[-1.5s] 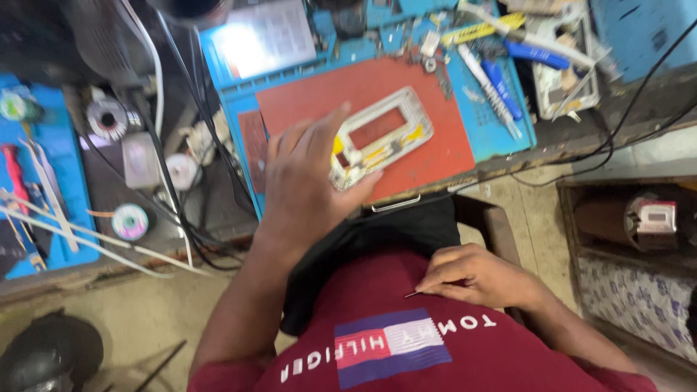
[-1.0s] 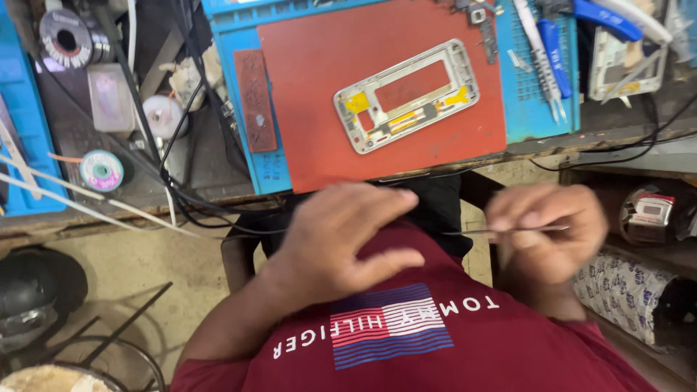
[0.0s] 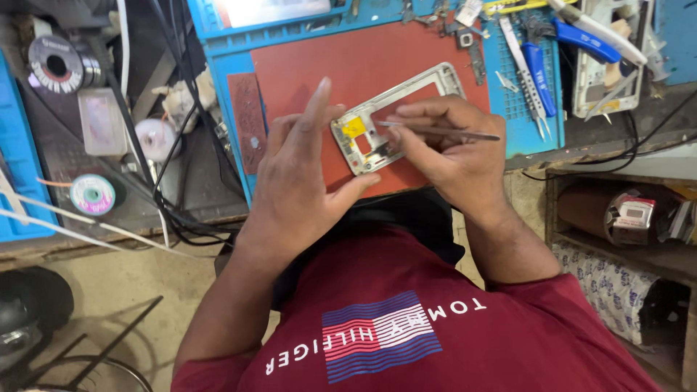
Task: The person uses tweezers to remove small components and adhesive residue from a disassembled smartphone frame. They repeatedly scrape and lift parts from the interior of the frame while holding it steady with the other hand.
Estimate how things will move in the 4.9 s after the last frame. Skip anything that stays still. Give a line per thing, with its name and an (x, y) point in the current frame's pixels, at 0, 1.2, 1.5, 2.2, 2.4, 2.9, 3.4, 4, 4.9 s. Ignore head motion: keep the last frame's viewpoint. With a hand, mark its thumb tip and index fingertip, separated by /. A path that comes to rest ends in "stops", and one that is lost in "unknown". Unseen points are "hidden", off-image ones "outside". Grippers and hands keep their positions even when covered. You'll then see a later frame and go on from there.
thin metal scalpel: (438, 131) (431, 149) (429, 146) (434, 135) (427, 147) (430, 144) (431, 133) (404, 145) (413, 138)
left hand: (373, 182)/(322, 76) (385, 178)/(327, 80) (387, 179)/(330, 82) (391, 182)/(331, 82) (385, 179)/(331, 80) (388, 176)/(330, 80) (389, 183)/(332, 83) (373, 182)/(319, 83) (374, 182)/(315, 87)
right hand: (399, 136)/(407, 122) (389, 131)/(399, 127) (387, 131)/(396, 125) (389, 126)/(395, 122) (384, 136)/(389, 132) (385, 131)/(392, 128) (386, 126)/(394, 123) (369, 138)/(374, 132) (373, 131)/(377, 123)

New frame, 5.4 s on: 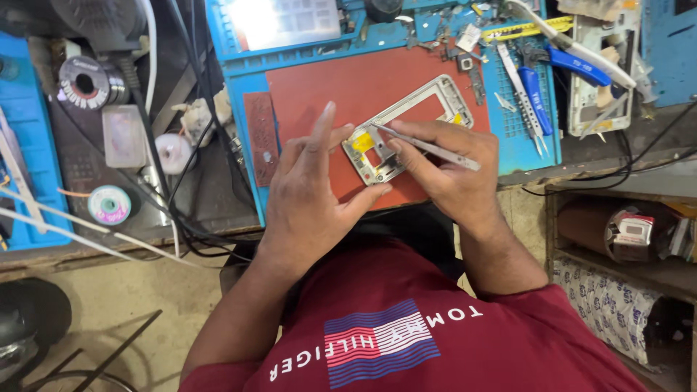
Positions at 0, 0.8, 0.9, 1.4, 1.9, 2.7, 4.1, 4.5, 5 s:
thin metal scalpel: (425, 146) (421, 154) (420, 148) (420, 153) (427, 153) (423, 157) (383, 170) (397, 167) (409, 164)
left hand: (385, 192)/(327, 104) (382, 192)/(332, 103) (385, 193)/(334, 103) (385, 192)/(340, 104) (386, 189)/(340, 102) (385, 189)/(339, 102) (362, 190)/(315, 108) (367, 191)/(318, 108) (379, 188)/(329, 104)
right hand: (397, 143)/(397, 123) (388, 146)/(395, 139) (386, 144)/(393, 137) (387, 144)/(398, 138) (389, 145)/(399, 139) (390, 150)/(394, 142) (364, 167)/(368, 155) (368, 163)/(372, 153) (379, 158)/(380, 150)

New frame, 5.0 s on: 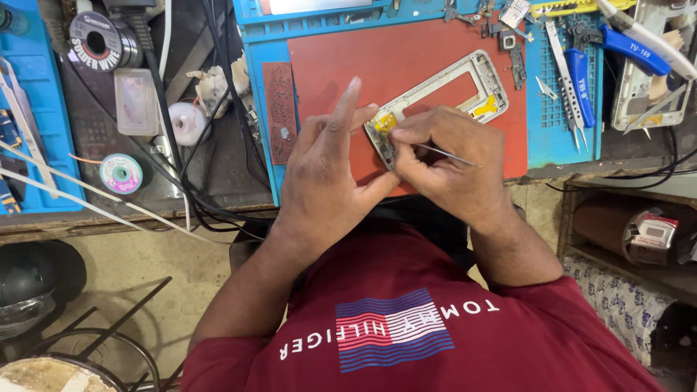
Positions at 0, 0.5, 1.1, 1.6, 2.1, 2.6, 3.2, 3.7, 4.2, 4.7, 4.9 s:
thin metal scalpel: (432, 149) (445, 147) (435, 144) (444, 148) (441, 143) (451, 144) (466, 130) (463, 130) (455, 135) (458, 127) (461, 119)
left hand: (397, 173)/(352, 79) (403, 175)/(355, 80) (403, 182)/(358, 81) (404, 182)/(359, 80) (407, 182)/(361, 82) stops
right hand: (400, 141)/(402, 132) (405, 139)/(408, 134) (406, 136)/(405, 130) (411, 136)/(414, 128) (413, 135)/(415, 126) (414, 135)/(419, 130) (420, 129)/(427, 123) (420, 132)/(428, 125) (416, 131)/(419, 122) (415, 126)/(420, 116) (416, 122)/(419, 113)

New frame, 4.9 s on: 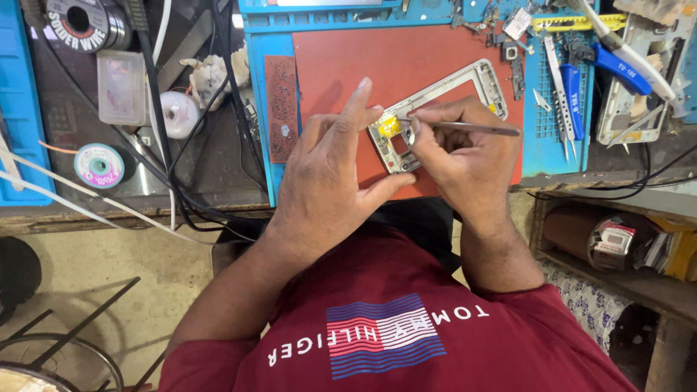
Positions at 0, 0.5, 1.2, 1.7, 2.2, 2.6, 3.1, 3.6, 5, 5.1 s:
silver smartphone frame with yellow tape: (438, 115) (438, 114) (431, 126) (433, 131) (439, 118) stops
thin metal scalpel: (457, 125) (441, 130) (539, 128) (544, 120) (482, 143) (448, 139) (464, 134) (463, 138) (452, 132) (443, 136)
left hand: (407, 185)/(364, 82) (404, 184)/(361, 80) (416, 245)/(393, 141) (380, 143)/(476, 72) (409, 191)/(368, 73) (402, 192)/(356, 80) stops
right hand: (413, 126)/(416, 117) (406, 131)/(409, 122) (515, 115)/(517, 109) (550, 109)/(540, 95) (443, 140)/(453, 133) (410, 132)/(423, 131) (422, 130)/(438, 126) (420, 130)/(434, 126) (408, 127)/(421, 124) (407, 130)/(420, 126)

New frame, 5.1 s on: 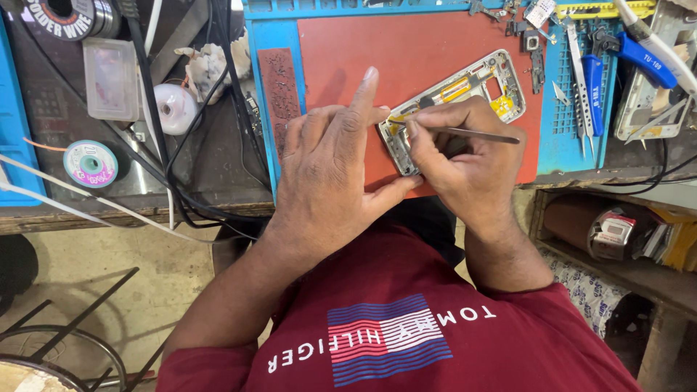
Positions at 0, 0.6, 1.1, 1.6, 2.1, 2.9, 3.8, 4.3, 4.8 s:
thin metal scalpel: (454, 131) (454, 133) (463, 136) (457, 137) (461, 138) (464, 134) (465, 132) (458, 135) (515, 146)
left hand: (413, 188)/(367, 75) (412, 187)/(366, 74) (414, 186)/(368, 75) (410, 187)/(365, 73) (412, 188)/(365, 75) (410, 187)/(365, 74) (411, 186)/(365, 73) (407, 185)/(362, 76) (398, 177)/(357, 72)
right hand: (416, 123)/(430, 120) (416, 127)/(430, 121) (421, 127)/(434, 124) (417, 136)/(427, 130) (416, 130)/(429, 125) (422, 128)/(433, 126) (421, 125)/(435, 122) (419, 124)/(434, 120) (473, 132)/(491, 129)

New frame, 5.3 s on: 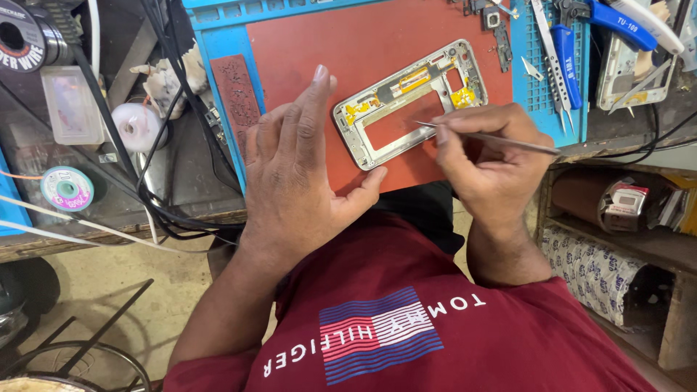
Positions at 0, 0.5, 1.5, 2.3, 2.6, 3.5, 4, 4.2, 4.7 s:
silver smartphone frame with yellow tape: (409, 106) (404, 100) (399, 102) (400, 98) (402, 98) (383, 102) (384, 102) (385, 100) (398, 96)
thin metal scalpel: (488, 137) (437, 159) (406, 171) (401, 170) (407, 166) (502, 101) (493, 91) stops
perforated silver tweezers: (553, 65) (553, 65) (553, 65) (553, 65) (553, 65) (553, 65) (562, 61) (609, 68) (563, 146)
left hand: (374, 176)/(319, 85) (382, 172)/(317, 72) (365, 169)/(309, 73) (364, 170)/(307, 72) (372, 169)/(311, 72) (351, 167)/(292, 73) (353, 165)/(296, 72) (356, 163)/(296, 70) (369, 161)/(309, 69)
right hand: (438, 133)/(453, 126) (404, 142)/(423, 138) (379, 157)/(394, 157) (378, 157)/(390, 153) (384, 154)/(395, 152) (512, 107)/(527, 100) (569, 107)/(581, 107) (616, 91)/(636, 91) (536, 140)/(552, 123)

